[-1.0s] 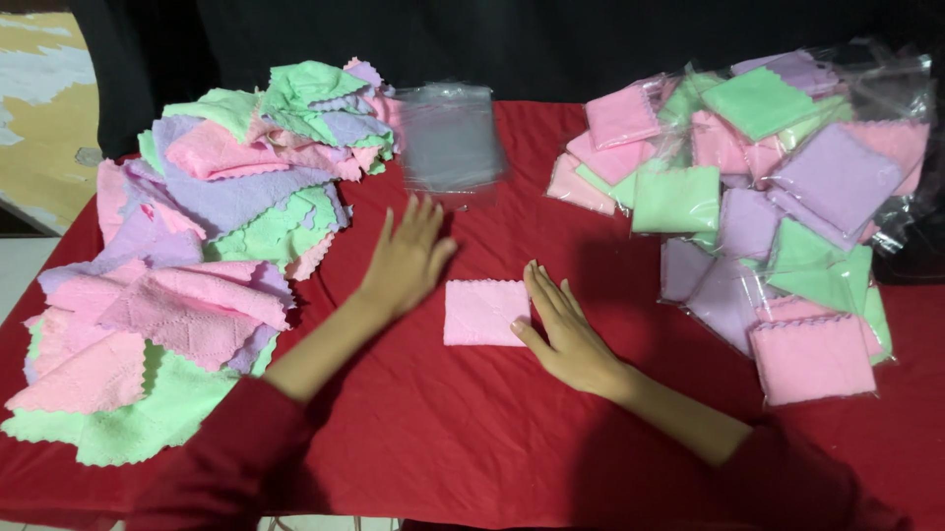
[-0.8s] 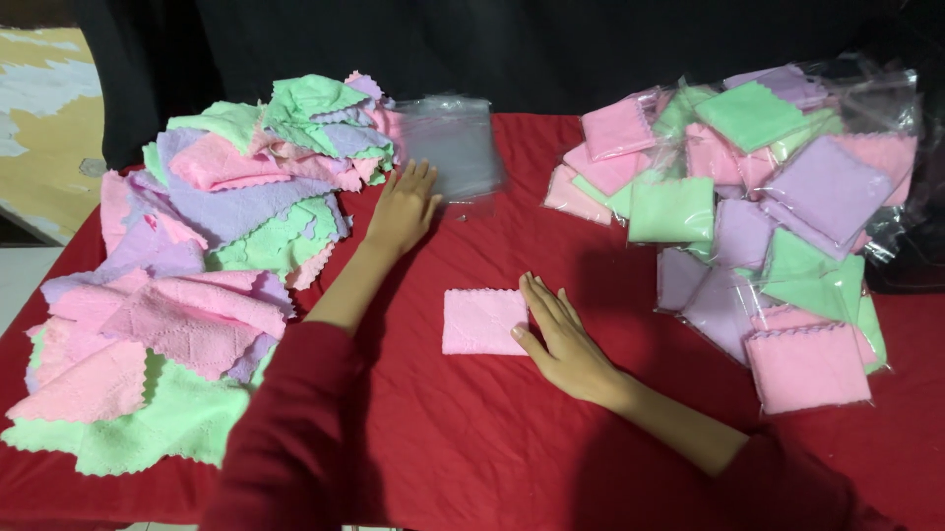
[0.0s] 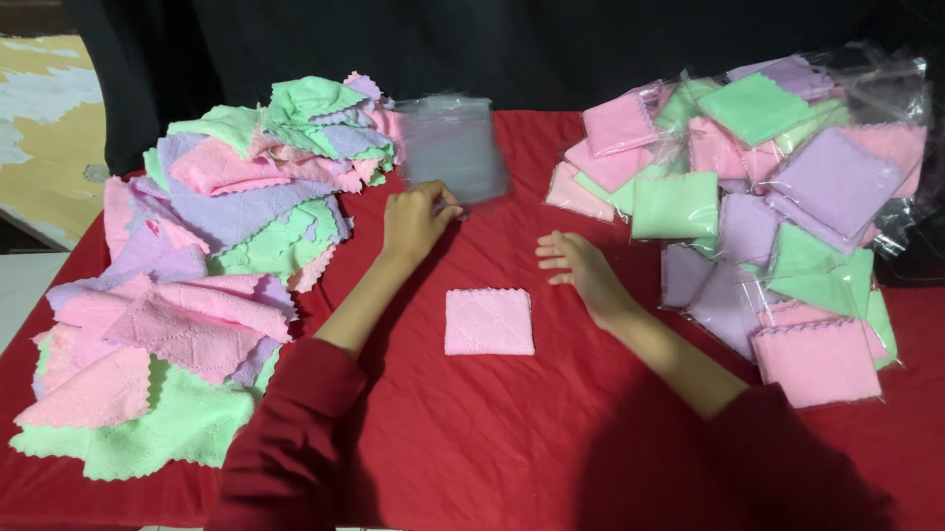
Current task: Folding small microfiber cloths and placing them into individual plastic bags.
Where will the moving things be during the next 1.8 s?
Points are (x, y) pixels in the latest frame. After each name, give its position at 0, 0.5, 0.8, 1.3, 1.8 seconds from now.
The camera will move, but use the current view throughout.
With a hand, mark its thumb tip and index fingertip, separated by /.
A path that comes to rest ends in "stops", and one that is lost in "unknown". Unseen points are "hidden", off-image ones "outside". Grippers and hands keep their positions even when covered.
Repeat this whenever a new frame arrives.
clear plastic bag: (452, 156) (513, 204) (491, 225) (526, 362) (512, 364)
left hand: (457, 213)/(450, 209) (432, 229)/(489, 225) (379, 197)/(489, 234) (459, 325)/(515, 312) (509, 345)/(538, 344)
right hand: (557, 229)/(541, 241) (545, 211)/(546, 201) (519, 255)/(511, 235) (517, 304)/(499, 294) (509, 262)/(490, 253)

